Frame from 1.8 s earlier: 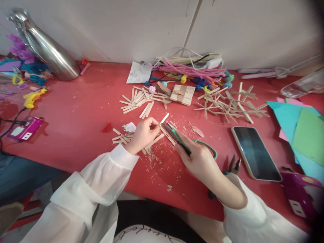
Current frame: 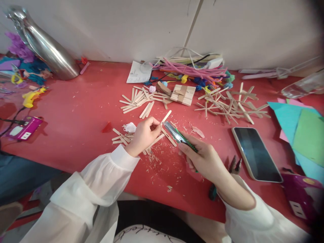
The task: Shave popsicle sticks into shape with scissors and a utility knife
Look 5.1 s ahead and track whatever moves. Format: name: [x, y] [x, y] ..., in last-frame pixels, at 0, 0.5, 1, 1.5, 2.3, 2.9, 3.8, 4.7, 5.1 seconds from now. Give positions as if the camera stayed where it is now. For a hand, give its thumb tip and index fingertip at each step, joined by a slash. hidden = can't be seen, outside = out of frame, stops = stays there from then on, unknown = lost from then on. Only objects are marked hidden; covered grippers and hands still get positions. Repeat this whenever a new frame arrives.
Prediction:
green and black utility knife: [181, 137] [174, 138] [178, 137] [194, 124] [186, 128] [184, 133] [188, 131] [182, 136] [183, 136]
wooden popsicle stick: [164, 120] [163, 125] [164, 123] [172, 134] [168, 125] [166, 122] [164, 120] stops
left hand: [161, 126]/[158, 129] [159, 129]/[159, 132] [161, 128]/[159, 131] [167, 134]/[165, 135] [175, 133]/[168, 142] [168, 129]/[167, 136] [164, 128]/[164, 133] [163, 126]/[161, 131] [162, 127]/[158, 132]
right hand: [180, 144]/[176, 133] [183, 149]/[174, 135] [183, 144]/[178, 131] [188, 132]/[192, 137] [182, 137]/[183, 134] [183, 141]/[182, 132] [188, 137]/[188, 125] [183, 144]/[180, 130] [183, 142]/[180, 130]

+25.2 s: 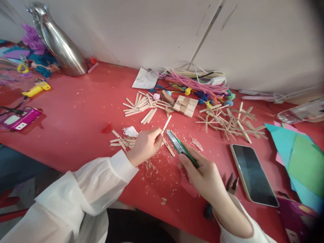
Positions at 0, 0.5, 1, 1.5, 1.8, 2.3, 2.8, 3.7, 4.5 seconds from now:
left hand: [162, 136]/[159, 143] [162, 136]/[158, 143] [164, 134]/[163, 139] [166, 134]/[165, 134] [165, 134]/[163, 138] [163, 134]/[162, 136] [164, 134]/[162, 137] [163, 135]/[162, 139] [162, 136]/[159, 141]

